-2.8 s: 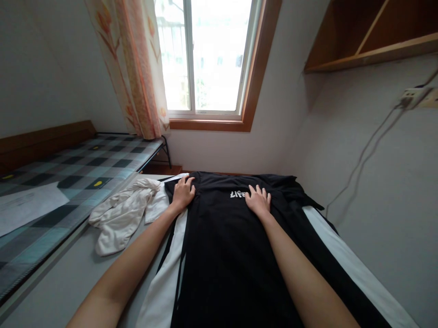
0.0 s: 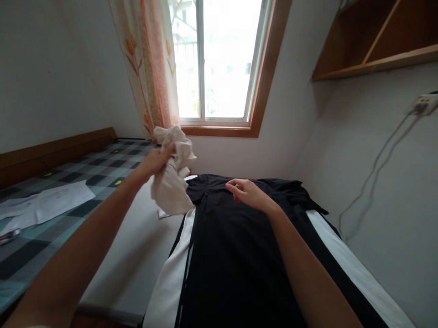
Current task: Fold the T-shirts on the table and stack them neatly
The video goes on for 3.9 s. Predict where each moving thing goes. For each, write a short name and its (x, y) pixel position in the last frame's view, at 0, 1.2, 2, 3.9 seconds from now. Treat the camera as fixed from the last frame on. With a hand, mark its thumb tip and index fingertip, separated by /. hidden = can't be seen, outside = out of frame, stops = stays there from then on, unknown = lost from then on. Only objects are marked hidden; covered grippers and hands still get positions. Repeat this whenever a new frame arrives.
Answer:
cream T-shirt: (171, 173) (223, 223) (205, 215) (227, 185)
left hand: (172, 147)/(174, 156) (228, 194)/(227, 182) (161, 203)/(164, 193) (193, 124)/(197, 126)
right hand: (227, 186)/(225, 190) (223, 175)/(225, 175) (270, 177)/(272, 184) (287, 145)/(284, 148)

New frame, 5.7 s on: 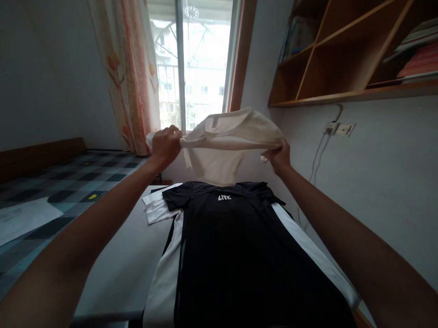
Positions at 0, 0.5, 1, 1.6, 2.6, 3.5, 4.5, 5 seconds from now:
cream T-shirt: (222, 144) (220, 211) (242, 257) (230, 235) (224, 225) (233, 228) (242, 247) (242, 246)
left hand: (181, 141)/(182, 141) (189, 161)/(192, 160) (198, 194)/(198, 190) (197, 176)/(193, 179) (190, 177)/(185, 180) (175, 189)/(173, 191) (191, 263)/(196, 258) (199, 296)/(202, 278)
right hand: (261, 146)/(265, 144) (290, 145)/(284, 148) (260, 205)/(257, 200) (246, 180)/(246, 179) (232, 180)/(238, 171) unknown

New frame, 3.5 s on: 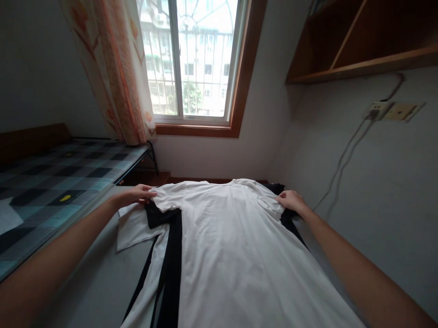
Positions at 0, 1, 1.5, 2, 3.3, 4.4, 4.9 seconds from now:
cream T-shirt: (236, 251) (249, 283) (249, 290) (248, 293) outside (233, 275) (236, 273)
left hand: (158, 196)/(157, 197) outside/(176, 325) outside outside unknown

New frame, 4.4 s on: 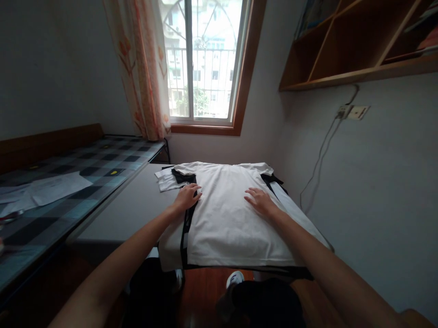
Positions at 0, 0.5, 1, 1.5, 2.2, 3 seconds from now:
cream T-shirt: (229, 210) (231, 211) (235, 213) (234, 213) (197, 216) (196, 212)
black T-shirt with white number print: (188, 221) (188, 221) (188, 221) (189, 214) (163, 176) (164, 176)
white T-shirt: (171, 244) (171, 244) (171, 244) (172, 245) (147, 174) (149, 172)
left hand: (200, 194)/(201, 189) (190, 192)/(191, 195) (192, 194)/(182, 190) (191, 193)/(194, 191) (158, 184)/(158, 182) (163, 191)/(155, 184)
right hand: (246, 197)/(245, 192) (248, 202)/(248, 194) (258, 200)/(258, 192) (258, 200)/(259, 193) (225, 189)/(231, 192) (227, 180)/(228, 176)

